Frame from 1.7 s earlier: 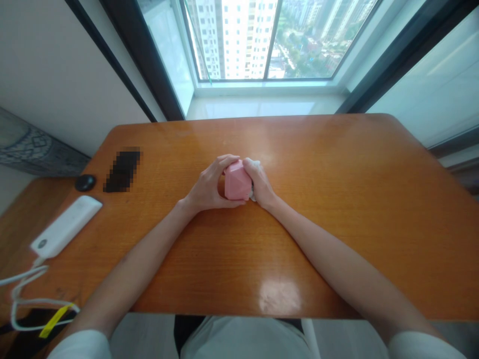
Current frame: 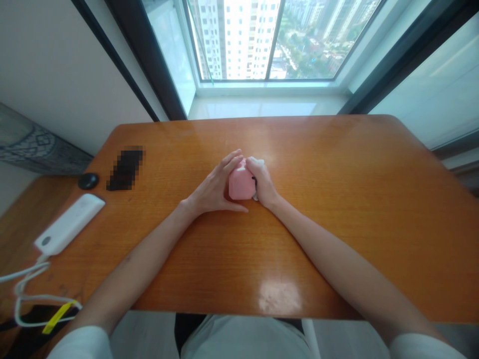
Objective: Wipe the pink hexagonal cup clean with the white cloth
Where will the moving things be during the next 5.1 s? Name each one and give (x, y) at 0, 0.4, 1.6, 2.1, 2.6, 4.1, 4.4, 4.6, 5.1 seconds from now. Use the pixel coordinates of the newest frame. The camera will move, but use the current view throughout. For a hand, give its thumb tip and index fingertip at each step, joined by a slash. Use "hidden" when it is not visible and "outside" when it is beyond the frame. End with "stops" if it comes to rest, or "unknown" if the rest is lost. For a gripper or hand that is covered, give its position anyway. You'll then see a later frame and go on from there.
white cloth: (256, 196) (258, 166) (257, 166) (258, 166) (258, 166) (255, 168) (257, 195) (259, 165) (258, 168)
left hand: (245, 212)/(240, 156) (247, 200)/(239, 158) (244, 198)/(238, 156) (244, 191)/(240, 159) (245, 197)/(240, 159) (245, 203)/(238, 161) (245, 210)/(241, 159) (246, 205)/(241, 161) (248, 207)/(243, 160)

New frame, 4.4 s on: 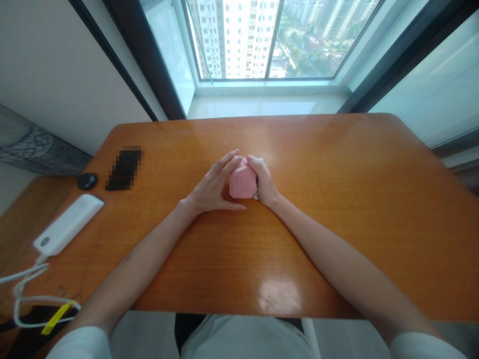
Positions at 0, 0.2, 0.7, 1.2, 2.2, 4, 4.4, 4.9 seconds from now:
white cloth: (257, 194) (259, 164) (258, 168) (255, 168) (253, 188) (258, 194) (256, 167) (256, 169)
left hand: (244, 209)/(240, 158) (246, 205)/(240, 161) (247, 207)/(242, 160) (242, 193)/(236, 153) (243, 206)/(239, 157) (245, 207)/(241, 158) (243, 196)/(238, 156) (244, 196)/(239, 159)

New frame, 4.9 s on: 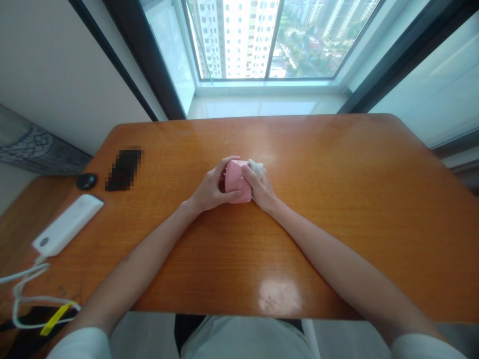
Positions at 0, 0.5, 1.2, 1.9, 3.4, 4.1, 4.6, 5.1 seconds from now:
white cloth: (256, 170) (262, 164) (259, 166) (260, 171) (261, 172) (258, 199) (250, 187) (260, 195)
left hand: (244, 197)/(239, 159) (247, 201)/(241, 159) (246, 202)/(239, 158) (249, 208)/(242, 161) (237, 199)/(240, 164) (247, 211)/(238, 156) (222, 175)/(241, 159) (250, 215)/(240, 158)
right hand: (242, 163)/(242, 178) (251, 156)/(244, 175) (245, 160)/(240, 175) (245, 169)/(243, 180) (242, 173)/(236, 177) (252, 151)/(242, 167) (221, 195)/(239, 197) (245, 156)/(239, 172)

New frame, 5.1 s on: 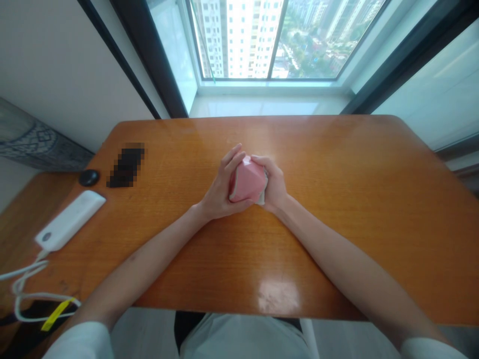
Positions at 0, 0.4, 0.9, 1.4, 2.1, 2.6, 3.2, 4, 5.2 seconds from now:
white cloth: (262, 194) (257, 175) (254, 186) (253, 186) (265, 168) (260, 190) (261, 166) stops
left hand: (251, 215)/(242, 157) (231, 189)/(239, 157) (229, 178)/(246, 159) (229, 177)/(246, 159) (251, 210)/(242, 152) (244, 200)/(243, 160) (249, 200)/(239, 155) (251, 198)/(243, 155) (249, 201)/(244, 158)
right hand: (248, 155)/(241, 171) (231, 180)/(239, 185) (224, 194)/(241, 198) (224, 192)/(241, 198) (249, 163)/(247, 171) (248, 157)/(247, 168) (244, 162)/(240, 170) (248, 158)/(244, 171) (252, 155)/(244, 169)

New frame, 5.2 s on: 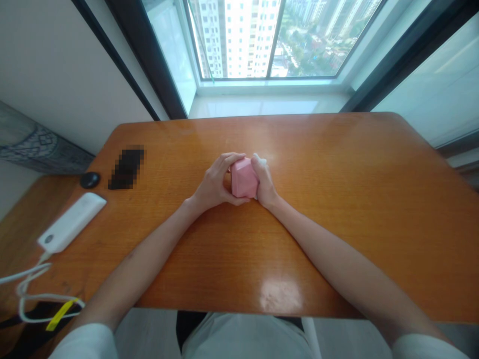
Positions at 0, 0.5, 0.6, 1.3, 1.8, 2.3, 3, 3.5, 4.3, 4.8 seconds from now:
white cloth: (262, 164) (259, 164) (259, 163) (259, 165) (259, 164) (258, 166) (257, 166) (257, 166) (255, 170) (256, 172)
left hand: (249, 201)/(243, 158) (245, 207)/(244, 160) (246, 203)/(242, 159) (247, 202)/(241, 159) (245, 202)/(244, 159) (245, 207)/(240, 156) (246, 209)/(242, 158) (246, 205)/(239, 153) (240, 169)/(241, 161) (238, 168)/(241, 160)
right hand: (251, 155)/(243, 169) (244, 158)/(239, 168) (245, 159)/(239, 170) (243, 162)/(238, 171) (245, 158)/(237, 166) (242, 162)/(239, 171) (241, 161)/(241, 172) (242, 159)/(242, 173) (238, 164)/(238, 177) (249, 157)/(246, 178)

